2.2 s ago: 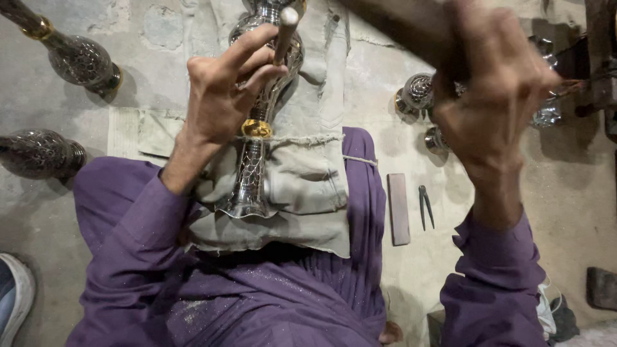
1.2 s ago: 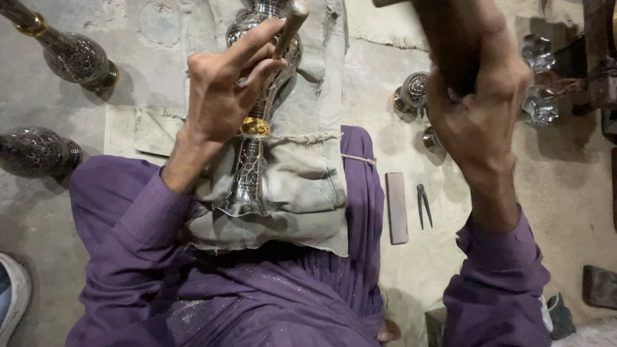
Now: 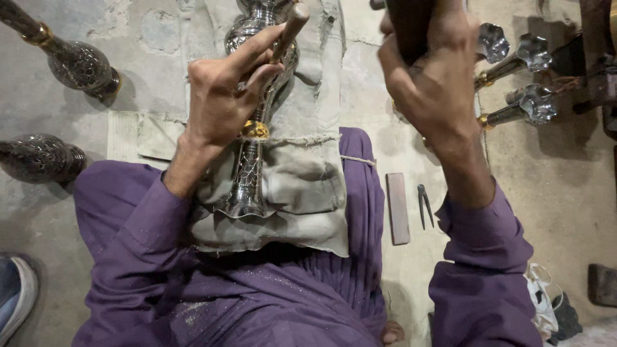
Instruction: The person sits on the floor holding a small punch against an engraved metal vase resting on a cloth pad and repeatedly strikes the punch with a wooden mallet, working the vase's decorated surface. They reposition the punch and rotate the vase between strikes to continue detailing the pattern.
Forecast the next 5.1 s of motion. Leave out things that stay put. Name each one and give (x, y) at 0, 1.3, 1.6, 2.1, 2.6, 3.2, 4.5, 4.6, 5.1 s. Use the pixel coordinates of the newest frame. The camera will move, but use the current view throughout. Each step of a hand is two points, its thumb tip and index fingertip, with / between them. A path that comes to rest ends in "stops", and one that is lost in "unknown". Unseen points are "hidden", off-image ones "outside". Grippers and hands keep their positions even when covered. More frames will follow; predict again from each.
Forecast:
small metal punch: (291, 31) (276, 49) (270, 47) (271, 43) (273, 35) (278, 31) (284, 37) (285, 39) (283, 48)
flat wooden mallet stick: (411, 24) (423, 54) (350, 43) (332, 34) (361, 40) (407, 49) (362, 37) (386, 43) (372, 43)
left hand: (282, 68)/(277, 30) (272, 62)/(270, 29) (269, 61)/(263, 27) (269, 57)/(263, 34) (268, 58)/(262, 28) (272, 57)/(266, 23) (274, 65)/(272, 31) (275, 61)/(273, 30) (274, 67)/(272, 37)
right hand: (403, 41)/(392, 18) (391, 93)/(412, 74) (409, 79)/(424, 38) (403, 72)/(404, 26) (411, 79)/(424, 31) (418, 75)/(426, 23) (398, 72)/(402, 15) (398, 69)/(398, 14) (397, 75)/(406, 22)

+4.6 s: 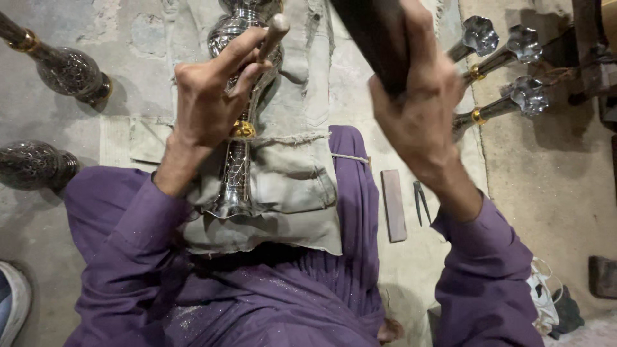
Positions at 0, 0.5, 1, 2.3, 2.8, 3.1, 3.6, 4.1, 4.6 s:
small metal punch: (273, 38) (272, 47) (298, 43) (247, 37) (241, 43) (246, 44) (243, 31) (246, 25) (249, 21)
flat wooden mallet stick: (374, 39) (359, 39) (400, 51) (391, 50) (301, 21) (320, 25) (339, 9) (347, 4) (358, 3)
left hand: (264, 61)/(260, 29) (264, 67)/(260, 37) (279, 71)/(288, 41) (262, 54)/(236, 17) (254, 58)/(230, 29) (254, 56)/(233, 31) (263, 53)/(233, 16) stops
right hand: (387, 64)/(384, 9) (387, 71)/(392, 16) (382, 94)/(391, 63) (381, 109)/(406, 72) (415, 44)/(398, 2) (433, 23)/outside (462, 23)/outside (448, 34)/outside (452, 31)/outside

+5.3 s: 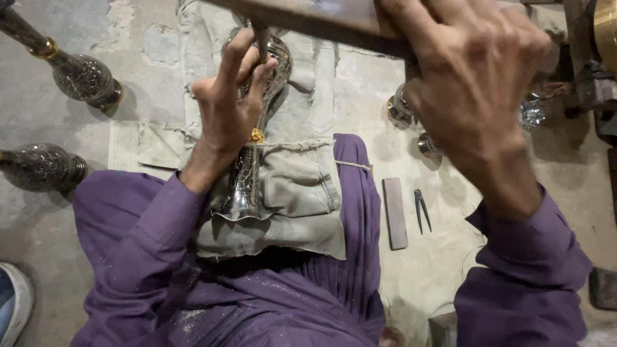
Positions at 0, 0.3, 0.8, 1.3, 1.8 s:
small metal punch: (261, 40) (260, 37) (259, 48) (280, 42) (240, 23)
flat wooden mallet stick: (333, 19) (346, 19) (347, 23) (402, 28) (380, 26)
left hand: (271, 61)/(250, 30) (269, 62)/(251, 29) (265, 66)/(248, 36) (277, 65)/(269, 32) (258, 44)/(243, 10)
right hand: (408, 29)/outside (406, 36)/outside (393, 34)/outside (408, 50)/(406, 9) (416, 79)/(414, 33)

